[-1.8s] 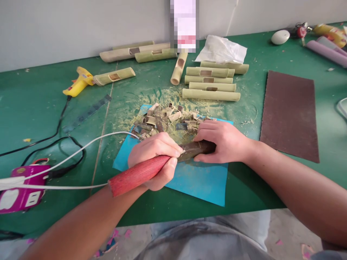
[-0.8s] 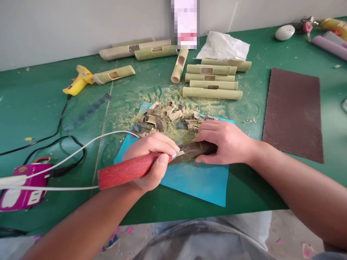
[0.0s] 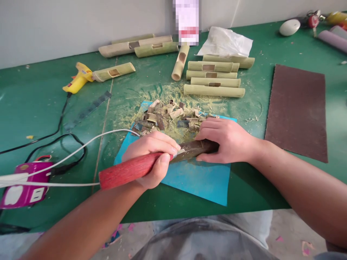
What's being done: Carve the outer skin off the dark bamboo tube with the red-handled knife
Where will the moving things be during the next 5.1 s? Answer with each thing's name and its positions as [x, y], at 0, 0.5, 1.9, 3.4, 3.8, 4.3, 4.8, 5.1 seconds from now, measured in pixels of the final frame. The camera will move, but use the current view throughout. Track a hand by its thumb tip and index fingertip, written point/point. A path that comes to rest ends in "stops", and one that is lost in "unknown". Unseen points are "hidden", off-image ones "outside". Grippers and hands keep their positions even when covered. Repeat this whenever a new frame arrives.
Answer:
red-handled carving knife: [139, 167] [139, 165] [138, 159] [137, 155] [139, 156] [139, 157] [140, 161] [138, 162]
left hand: [138, 157]/[142, 160] [138, 157]/[142, 160] [135, 154]/[141, 156] [132, 146]/[137, 155] [136, 149]/[140, 156] [138, 151]/[143, 155] [139, 154]/[143, 158] [139, 154]/[142, 159]

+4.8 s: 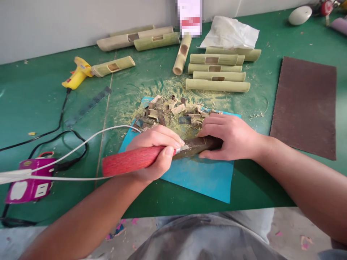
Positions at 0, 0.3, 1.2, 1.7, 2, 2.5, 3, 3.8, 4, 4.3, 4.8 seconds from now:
red-handled carving knife: [142, 157] [140, 158] [151, 164] [144, 165] [140, 165] [140, 157] [139, 156] [141, 174] [141, 176] [143, 164] [155, 150]
left hand: [142, 151]/[145, 155] [142, 150]/[145, 156] [154, 158]/[157, 159] [148, 156]/[150, 161] [145, 155]/[147, 160] [142, 150]/[144, 154] [141, 150]/[143, 153] [148, 162]/[150, 163] [154, 163]/[153, 162] [159, 152]/[150, 157] [160, 158]/[149, 149]

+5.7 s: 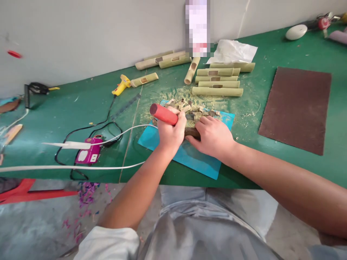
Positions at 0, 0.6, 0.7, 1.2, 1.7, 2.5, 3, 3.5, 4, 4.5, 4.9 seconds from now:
red-handled carving knife: [166, 116] [166, 127] [164, 129] [160, 128] [160, 130] [156, 126] [154, 122] [158, 119] [163, 116] [154, 119] [153, 117]
left hand: [151, 115]/[147, 125] [147, 121]/[146, 130] [146, 122]/[146, 130] [144, 121]/[145, 129] [147, 124]/[148, 129] [147, 119]/[141, 125] [149, 118]/[141, 120] unknown

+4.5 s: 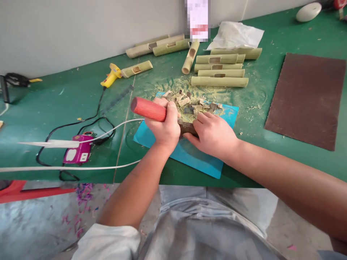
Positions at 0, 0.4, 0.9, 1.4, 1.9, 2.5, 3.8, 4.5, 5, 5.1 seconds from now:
red-handled carving knife: [154, 111] [153, 109] [156, 111] [156, 112] [157, 112] [158, 112] [144, 105] [173, 93] [226, 82] [217, 82]
dark bamboo tube: [189, 129] [189, 128] [190, 127] [190, 128] [190, 128] [190, 128] [192, 125] [197, 121] [205, 123] [205, 124]
left hand: [142, 105]/[140, 121] [139, 101]/[141, 115] [145, 105]/[146, 116] [148, 106]/[145, 117] [148, 106]/[146, 118] [148, 105]/[146, 118] [130, 95]/[137, 110] [154, 104]/[156, 91] [157, 139]/[155, 128] [157, 139]/[155, 129]
right hand: [153, 138]/[163, 135] [154, 138]/[163, 135] [157, 138]/[164, 132] [161, 138]/[164, 132] [159, 139]/[163, 131] [160, 138]/[163, 132] [165, 136]/[165, 130] [151, 111]/[144, 100] [167, 111]/[170, 106] [162, 112]/[169, 111]

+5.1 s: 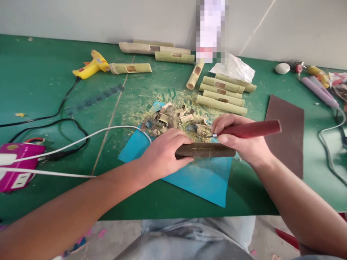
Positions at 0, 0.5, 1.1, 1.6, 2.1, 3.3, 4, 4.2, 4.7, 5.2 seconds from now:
red-handled carving knife: [245, 131] [237, 137] [227, 131] [220, 126] [212, 111] [269, 129] [284, 121] [267, 121] [265, 126] [293, 148]
dark bamboo tube: [205, 150] [197, 150] [195, 148] [195, 145] [198, 145] [208, 140] stops
blue plastic sheet: [183, 152] [183, 152] [183, 152] [183, 152] [183, 152] [183, 152] [183, 152] [183, 152] [183, 152] [196, 143]
left hand: [158, 160]/[159, 150] [157, 157]/[160, 146] [158, 158]/[159, 144] [156, 154]/[155, 142] [158, 156]/[151, 151] [130, 154]/[125, 147] [102, 147]/[103, 137] [99, 140]/[100, 134] [104, 141]/[99, 131] [107, 148]/[103, 137]
right hand: [181, 141]/[185, 139] [177, 140]/[183, 146] [166, 132]/[171, 138] [160, 126]/[167, 136] [156, 118]/[169, 132] [188, 125]/[187, 135] [193, 124]/[189, 133] [179, 129]/[175, 132] [183, 136]/[180, 135] [220, 148]/[208, 150]

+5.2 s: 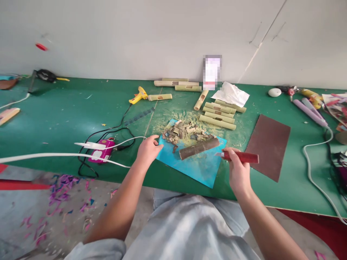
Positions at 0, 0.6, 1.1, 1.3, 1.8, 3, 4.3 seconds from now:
red-handled carving knife: [239, 157] [236, 160] [238, 162] [239, 163] [241, 165] [232, 160] [161, 140]
left hand: [128, 150]/[126, 142] [128, 143]/[127, 141] [127, 142]/[129, 140] [127, 142]/[130, 140] [130, 142]/[134, 141] [127, 141]/[127, 136] [119, 141]/[125, 141]
right hand: [196, 154]/[192, 155] [195, 158]/[191, 158] [197, 158]/[193, 159] [197, 159]/[193, 160] [198, 160]/[194, 160] [184, 158]/[185, 157] [154, 131]/[155, 126]

